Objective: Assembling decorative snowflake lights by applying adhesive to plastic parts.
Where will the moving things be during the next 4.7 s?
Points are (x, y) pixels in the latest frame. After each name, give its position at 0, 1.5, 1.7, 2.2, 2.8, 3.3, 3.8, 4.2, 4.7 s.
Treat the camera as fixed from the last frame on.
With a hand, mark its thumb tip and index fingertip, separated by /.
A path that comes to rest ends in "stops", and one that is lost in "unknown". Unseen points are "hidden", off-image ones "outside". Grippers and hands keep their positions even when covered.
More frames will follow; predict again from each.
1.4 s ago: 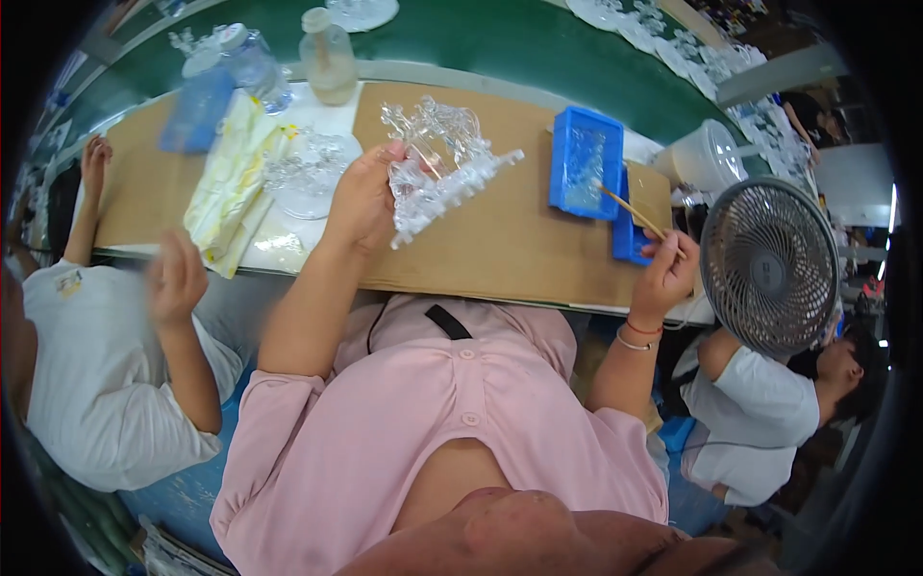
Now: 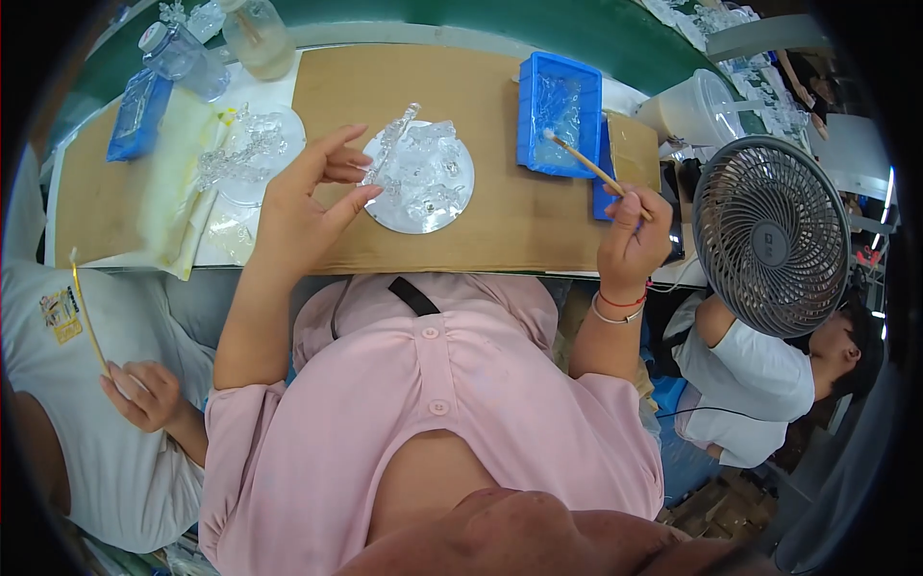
clear plastic ornament on round white base: (418, 177) (423, 177) (425, 177) (424, 173) (421, 172) (421, 172) (414, 158) (427, 169) (426, 156)
wooden glue applicator stick: (588, 164) (520, 187) (519, 211) (518, 191) (491, 233) (558, 211) (586, 160) (588, 166) (535, 223)
left hand: (368, 191)/(355, 128) (394, 230)/(386, 137) (400, 229)/(390, 136) (418, 222)/(398, 139) (425, 219)/(401, 140) (422, 218)/(401, 134) (418, 203)/(398, 121) (435, 210)/(422, 129) (429, 198)/(404, 110)
right hand: (627, 196)/(627, 188) (546, 200)/(546, 196) (548, 223)/(547, 219) (553, 207)/(552, 205) (532, 252)/(529, 248) (607, 264)/(604, 246) (621, 194)/(620, 180) (619, 194)/(618, 182) (591, 260)/(589, 240)

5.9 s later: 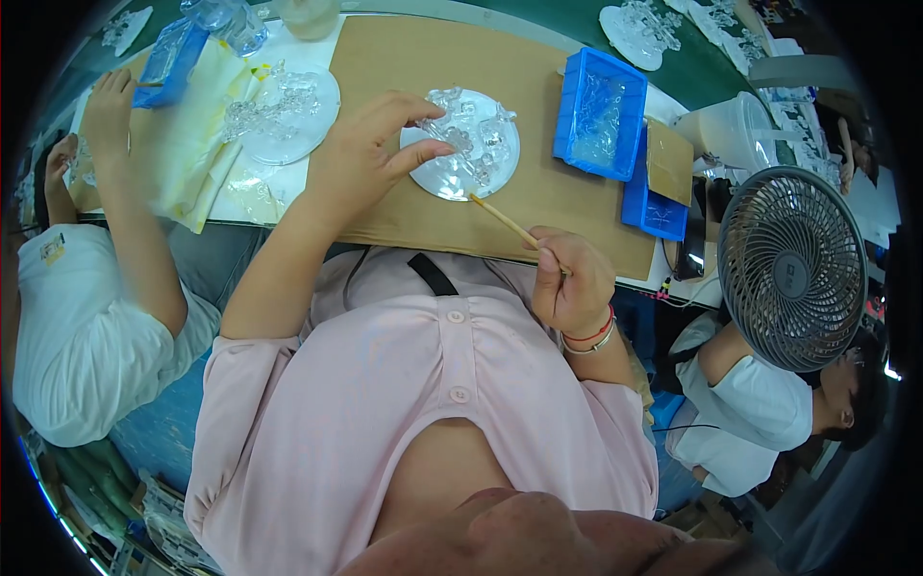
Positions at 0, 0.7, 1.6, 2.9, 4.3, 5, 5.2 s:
clear plastic ornament on round white base: (463, 144) (446, 163) (451, 178) (477, 168) (463, 178) (469, 174) (484, 170)
wooden glue applicator stick: (509, 225) (496, 228) (612, 158) (544, 199) (492, 245) (543, 205) (580, 213)
left hand: (437, 148)/(435, 111) (459, 171)/(448, 151) (423, 178)/(420, 159) (432, 179)/(434, 164) (445, 185)/(451, 170) (450, 191)/(454, 175) (454, 189)/(456, 170)
right hand: (542, 243)/(543, 240) (531, 262)/(528, 254) (643, 175)/(643, 169) (578, 209)/(572, 206) (519, 272)/(522, 268) (574, 226)/(573, 221) (623, 263)/(625, 248)

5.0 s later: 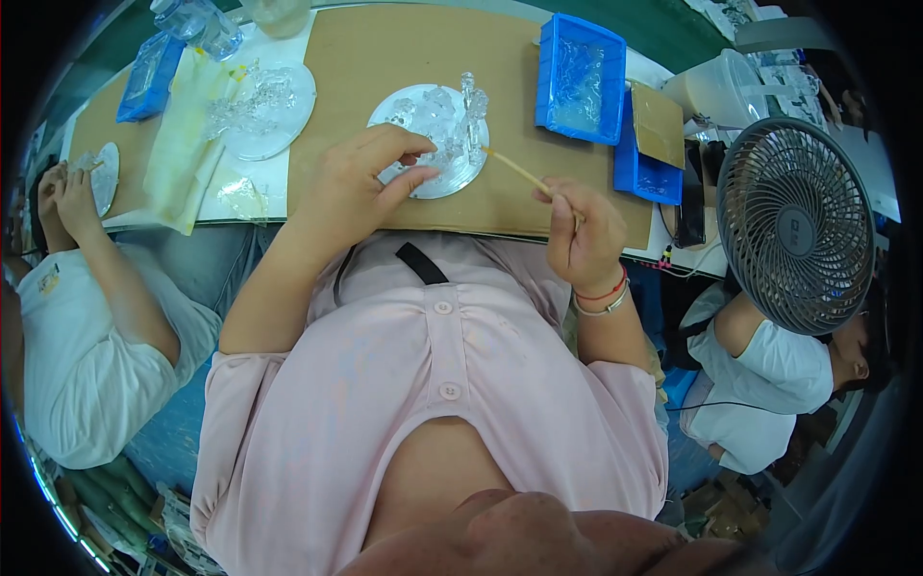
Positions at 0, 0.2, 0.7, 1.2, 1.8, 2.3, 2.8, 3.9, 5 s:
clear plastic ornament on round white base: (431, 138) (445, 132) outside outside stops
wooden glue applicator stick: (525, 174) (561, 179) (615, 131) (601, 135) (617, 133) (601, 130) (592, 114) (608, 118) (602, 154)
clear plastic ornament on round white base: hidden hidden outside outside outside outside outside (417, 144) (434, 144)
left hand: (429, 169)/(430, 152) (432, 166)/(433, 147) outside (521, 28)/outside outside outside outside (391, 53)/(386, 92) (401, 149)/(392, 102)
right hand: (560, 193)/(559, 188) (614, 226)/(615, 212) (649, 176)/(652, 165) (629, 178)/(635, 167) (643, 176)/(647, 164) (632, 143)/(634, 138) (625, 122)/(630, 119) (639, 135)/(640, 131) (626, 181)/(642, 164)

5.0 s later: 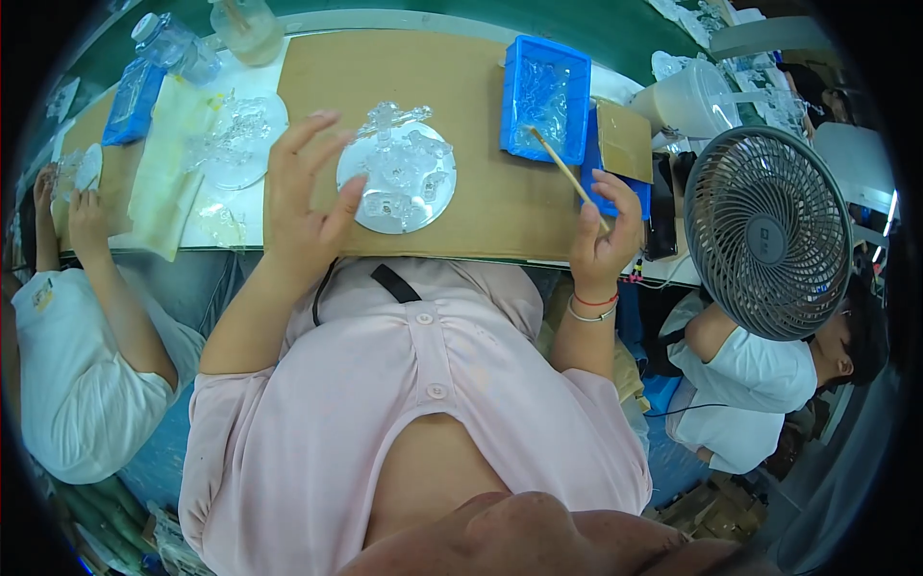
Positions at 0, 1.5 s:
clear plastic ornament on round white base: (397, 174) (422, 180)
left hand: (366, 180)/(354, 136) (411, 167)/(406, 140)
right hand: (589, 199)/(605, 181) (449, 180)/(460, 176)

